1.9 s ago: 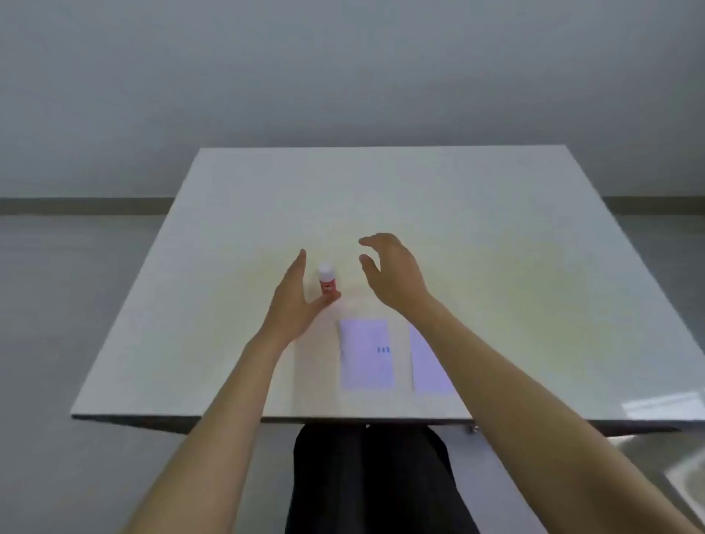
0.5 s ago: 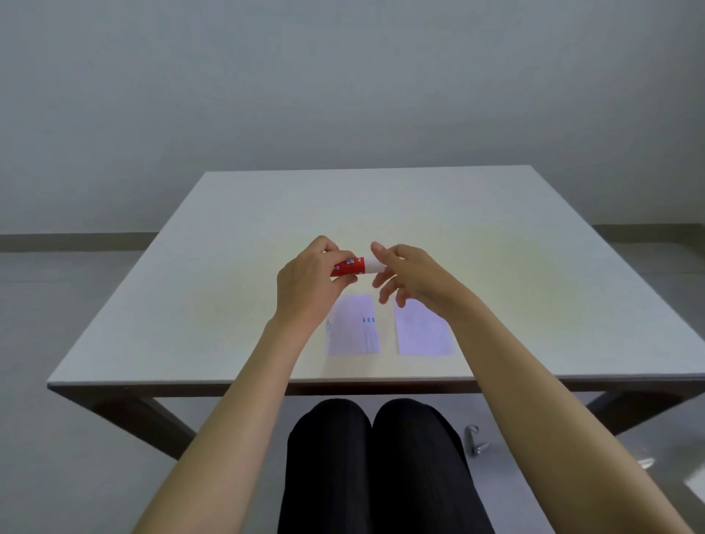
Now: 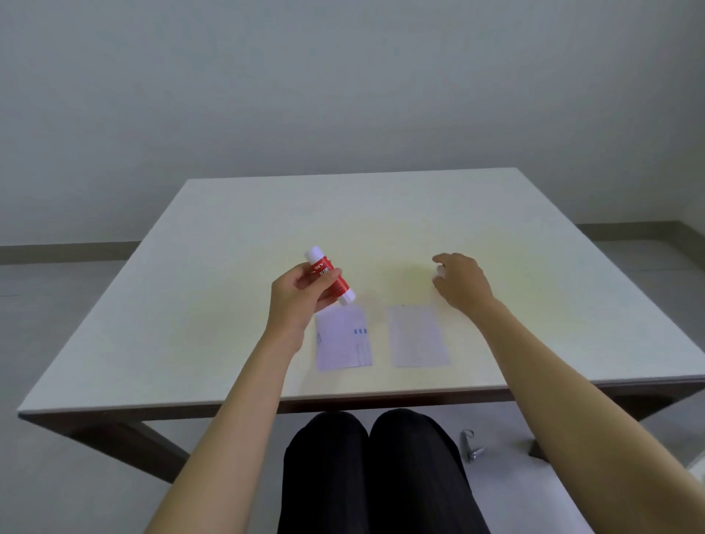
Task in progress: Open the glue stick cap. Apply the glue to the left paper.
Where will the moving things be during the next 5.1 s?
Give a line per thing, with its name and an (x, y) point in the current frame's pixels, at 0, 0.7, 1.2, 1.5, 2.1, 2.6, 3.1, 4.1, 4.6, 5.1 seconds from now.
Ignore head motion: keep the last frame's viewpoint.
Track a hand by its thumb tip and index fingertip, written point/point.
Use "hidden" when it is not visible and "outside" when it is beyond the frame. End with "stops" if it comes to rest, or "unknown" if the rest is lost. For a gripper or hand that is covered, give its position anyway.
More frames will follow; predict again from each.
red glue stick: (331, 275) (348, 267) (339, 263) (343, 266) (359, 267) (342, 330) (356, 319) (373, 340) (348, 309) (378, 281)
left hand: (335, 273)/(334, 269) (351, 261)/(347, 258) (344, 259)/(340, 256) (346, 261)/(345, 260) (342, 289)/(332, 260) (332, 358)/(328, 303) (332, 359)/(326, 305) (332, 360)/(326, 304) (334, 359)/(323, 300) (332, 344)/(316, 285)
right hand: (444, 271)/(437, 263) (374, 259)/(370, 295) (365, 263)/(357, 282) (371, 258)/(369, 298) (372, 264)/(372, 271) (334, 332)/(329, 326) (348, 316)/(346, 312) (360, 344)/(358, 340) (340, 307)/(340, 301) (392, 284)/(383, 278)

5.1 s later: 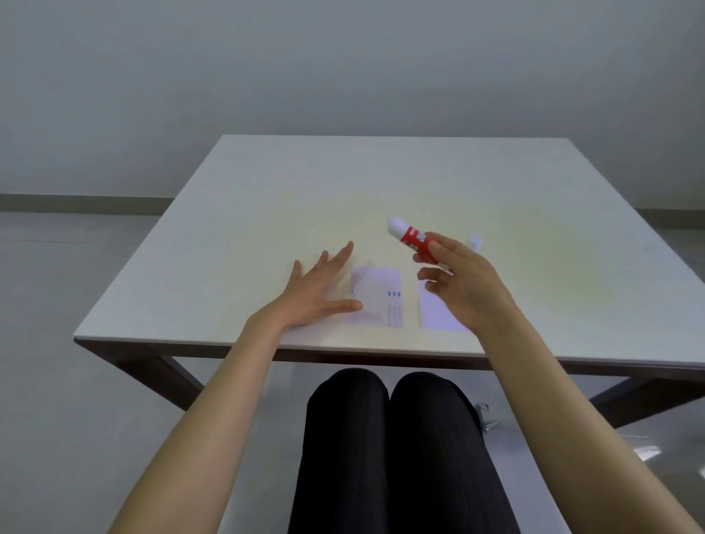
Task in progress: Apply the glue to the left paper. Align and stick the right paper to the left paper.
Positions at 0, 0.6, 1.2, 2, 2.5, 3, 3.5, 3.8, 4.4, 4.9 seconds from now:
red glue stick: (416, 240) (330, 210) (329, 220) stops
printed paper slip: (377, 296) (377, 296) (372, 292) (415, 229) (449, 254) (451, 291) (456, 296) (456, 299) (425, 294) (409, 291)
left hand: (363, 301)/(350, 243) (333, 216)/(334, 217) (329, 226)/(327, 224) (358, 233)/(363, 248) (414, 264)/(419, 270) (415, 300)/(420, 306) (414, 304)/(420, 310) (415, 305)/(411, 308) (405, 304)/(406, 266) (398, 319)/(396, 261)
right hand: (430, 245)/(421, 238) (361, 289)/(364, 277) (347, 360)/(364, 342) (459, 253)/(458, 254) (476, 284)/(473, 282) (475, 301)/(471, 306) (482, 307)/(476, 312) (479, 310)/(479, 309) (441, 297)/(443, 278) (389, 292)/(407, 257)

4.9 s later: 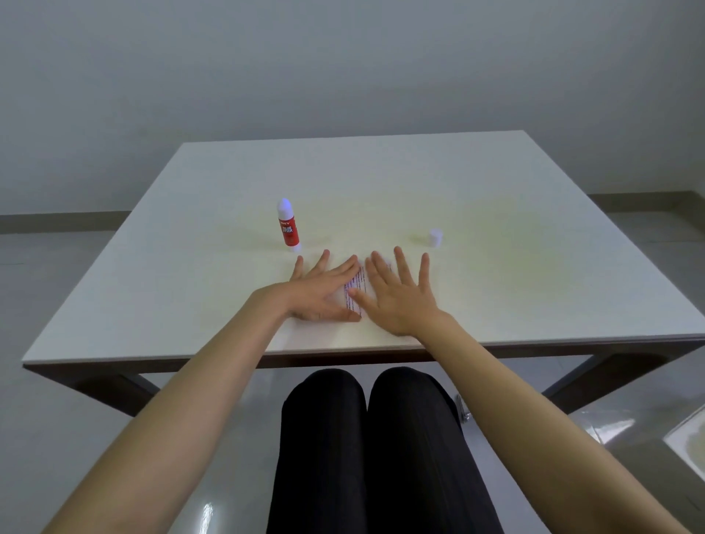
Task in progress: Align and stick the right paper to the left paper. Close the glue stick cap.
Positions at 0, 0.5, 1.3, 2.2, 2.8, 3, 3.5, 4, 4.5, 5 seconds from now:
red glue stick: (289, 227) (289, 227) (289, 227) (289, 227) (289, 227) (291, 223) (332, 214) (326, 206) (327, 216) (311, 226)
white glue stick cap: (435, 238) (435, 238) (435, 238) (435, 238) (435, 238) (435, 238) (435, 238) (435, 238) (435, 238) (410, 227)
left hand: (363, 317)/(359, 259) (360, 317)/(360, 262) (361, 317)/(359, 261) (361, 316)/(359, 260) (293, 227)/(269, 217) (295, 222)/(296, 239) (336, 207)/(336, 200) (329, 199)/(327, 191) (330, 208)/(328, 203) (327, 229)/(323, 210)
right hand: (352, 291)/(370, 255) (348, 304)/(369, 261) (335, 350)/(349, 287) (370, 292)/(381, 255) (378, 280)/(393, 235) (376, 259)/(380, 230) (352, 219)/(336, 236) (344, 227)/(345, 233) (341, 236)/(346, 243) (436, 242)/(437, 230)

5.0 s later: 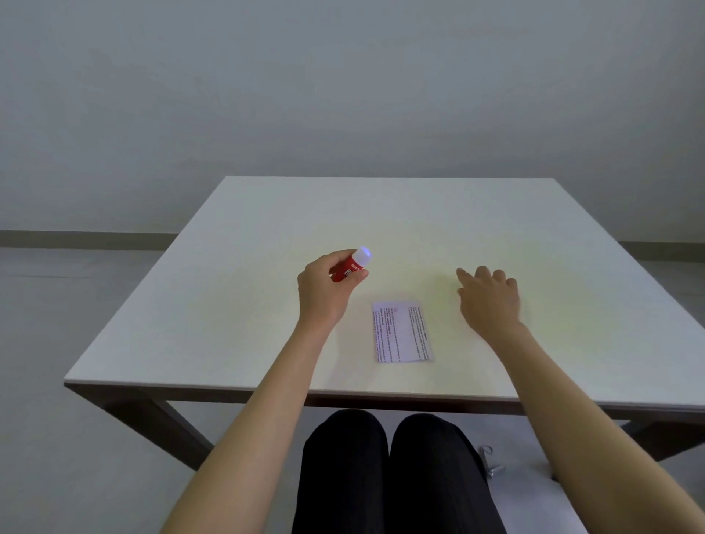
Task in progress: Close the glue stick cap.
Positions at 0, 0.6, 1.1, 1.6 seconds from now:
red glue stick: (348, 266) (376, 272) (381, 273) (337, 267)
white glue stick cap: (445, 273) (408, 256) (400, 268) (334, 246)
left hand: (363, 270)/(360, 251) (396, 274)/(391, 253) (401, 272)/(398, 263) (345, 260)/(333, 256)
right hand: (468, 287)/(469, 274) (410, 265)/(405, 247) (402, 252)/(406, 261) (411, 262)/(410, 268)

